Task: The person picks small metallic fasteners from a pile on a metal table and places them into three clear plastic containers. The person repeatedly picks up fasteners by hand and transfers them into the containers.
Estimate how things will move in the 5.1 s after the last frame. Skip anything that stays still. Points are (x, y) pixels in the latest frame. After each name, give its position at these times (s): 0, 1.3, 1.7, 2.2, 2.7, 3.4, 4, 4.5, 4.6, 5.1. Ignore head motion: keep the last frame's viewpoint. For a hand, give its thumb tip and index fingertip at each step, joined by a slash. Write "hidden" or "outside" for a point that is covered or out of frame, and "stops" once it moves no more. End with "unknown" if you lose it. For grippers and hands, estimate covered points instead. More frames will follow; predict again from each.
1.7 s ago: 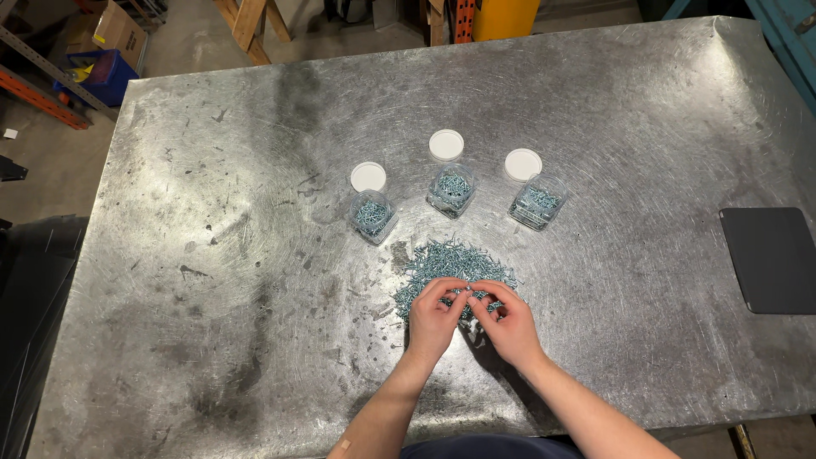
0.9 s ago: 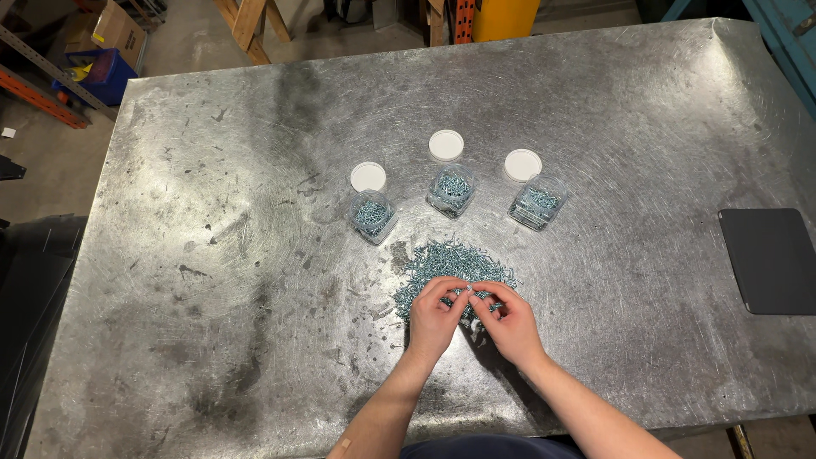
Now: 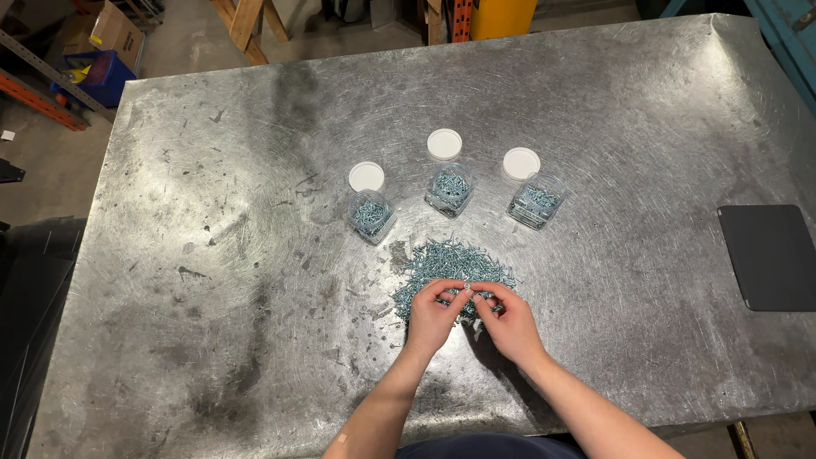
small metal screw: (468, 289) (541, 194) hidden hidden hidden hidden hidden hidden hidden hidden
small metal screw: hidden hidden hidden hidden hidden hidden (468, 280) (468, 306) (468, 303) (465, 281)
left hand: (467, 291)/(467, 286) (424, 339)/(421, 326) (426, 334)/(428, 326) (427, 332)/(430, 325) (431, 329)/(435, 324) (432, 331)/(435, 325) (439, 323)/(442, 308) (472, 311)/(467, 309) (469, 308)/(467, 306) (467, 285)/(462, 284)
right hand: (478, 299)/(469, 289) (545, 192)/(546, 194) (496, 240)/(492, 240) (469, 271)/(470, 262) (471, 271)/(473, 261) (467, 269)/(470, 261) (468, 285)/(465, 281) (474, 313)/(470, 309) (473, 308)/(469, 305) (462, 304)/(467, 279)

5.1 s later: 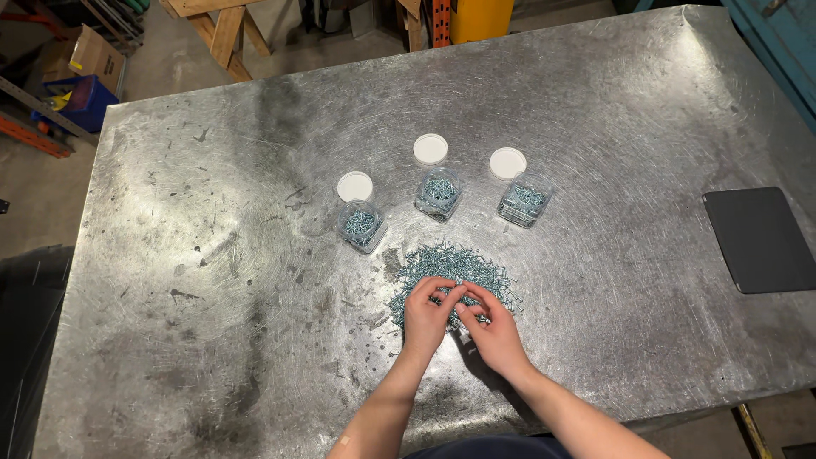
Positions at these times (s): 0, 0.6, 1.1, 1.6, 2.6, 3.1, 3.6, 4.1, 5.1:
small metal screw: (460, 286) (459, 284) (459, 286) (460, 288) (466, 300) (545, 196) (530, 189) hidden hidden
left hand: (463, 290)/(458, 288) (462, 287)/(457, 285) (460, 289)/(458, 286) (461, 290)/(458, 286) (468, 304)/(464, 301) (441, 325)/(431, 314) (429, 334)/(420, 326) (434, 339)/(430, 333) (460, 347)/(462, 338)
right hand: (459, 308)/(462, 283) (463, 305)/(466, 283) (463, 305)/(464, 283) (463, 306)/(464, 285) (467, 304)/(464, 297) (547, 197)/(546, 196) (533, 188)/(533, 189) (503, 262)/(502, 261) (509, 282)/(507, 283)

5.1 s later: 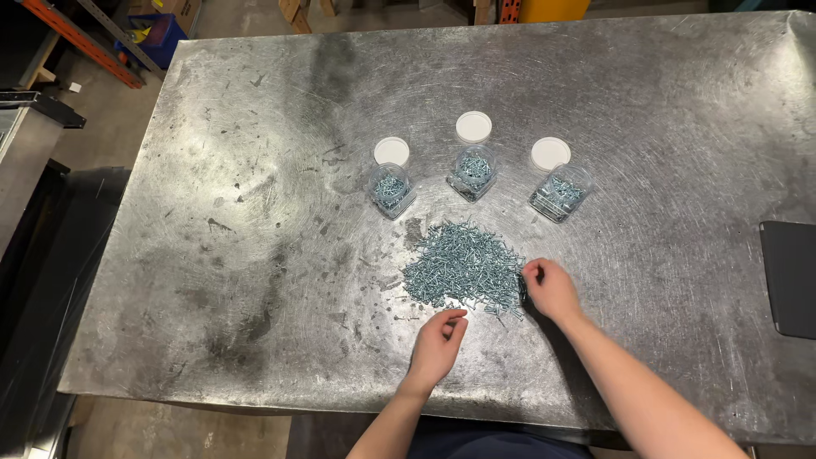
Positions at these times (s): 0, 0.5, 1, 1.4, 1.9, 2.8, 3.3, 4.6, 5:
small metal screw: (523, 269) (500, 291) (493, 294) (474, 273) (474, 258) (476, 263) (475, 263) (506, 238) (572, 178)
left hand: (463, 320)/(466, 313) (500, 297)/(495, 289) (494, 293)/(487, 290) (475, 277)/(473, 272) (474, 261)/(476, 257) (475, 269)/(476, 264) (473, 268)/(475, 262) (465, 271)/(463, 260) (433, 285)/(434, 277)
right hand: (526, 271)/(523, 272) (506, 291)/(502, 289) (504, 300)/(500, 293) (482, 280)/(476, 268) (481, 270)/(477, 256) (481, 273)/(479, 260) (478, 274)/(478, 260) (501, 238)/(505, 231) (575, 177)/(576, 180)

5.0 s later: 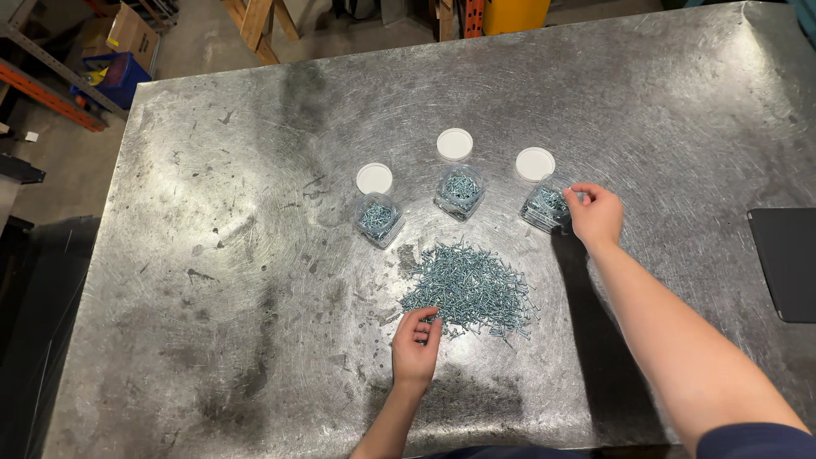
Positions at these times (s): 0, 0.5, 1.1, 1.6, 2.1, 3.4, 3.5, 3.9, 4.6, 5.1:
small metal screw: hidden hidden hidden (497, 284) (475, 312) (469, 270) stops
left hand: (438, 320)/(438, 311) (432, 324)/(436, 315) (440, 345)/(447, 337) (441, 341)/(447, 333) (474, 317)/(484, 313) (471, 271)/(471, 266) stops
right hand: (568, 190)/(569, 192) (565, 204)/(564, 214) (491, 292)/(495, 285) (497, 286)/(497, 285) (478, 317)/(473, 310) (467, 291)/(470, 270) (467, 291)/(469, 270) (468, 290)/(471, 268) (469, 293)/(474, 270) (475, 292)/(476, 273)

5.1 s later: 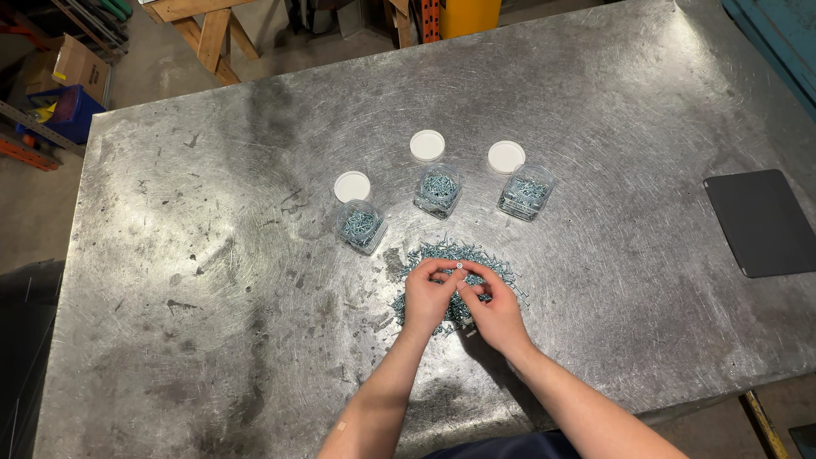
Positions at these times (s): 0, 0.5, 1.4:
small metal screw: (459, 265) (463, 287) (536, 185)
left hand: (461, 270)/(459, 264) (464, 292)/(465, 284) (418, 324)/(420, 317)
right hand: (464, 286)/(463, 268) (466, 291)/(465, 285) (538, 183)/(538, 184)

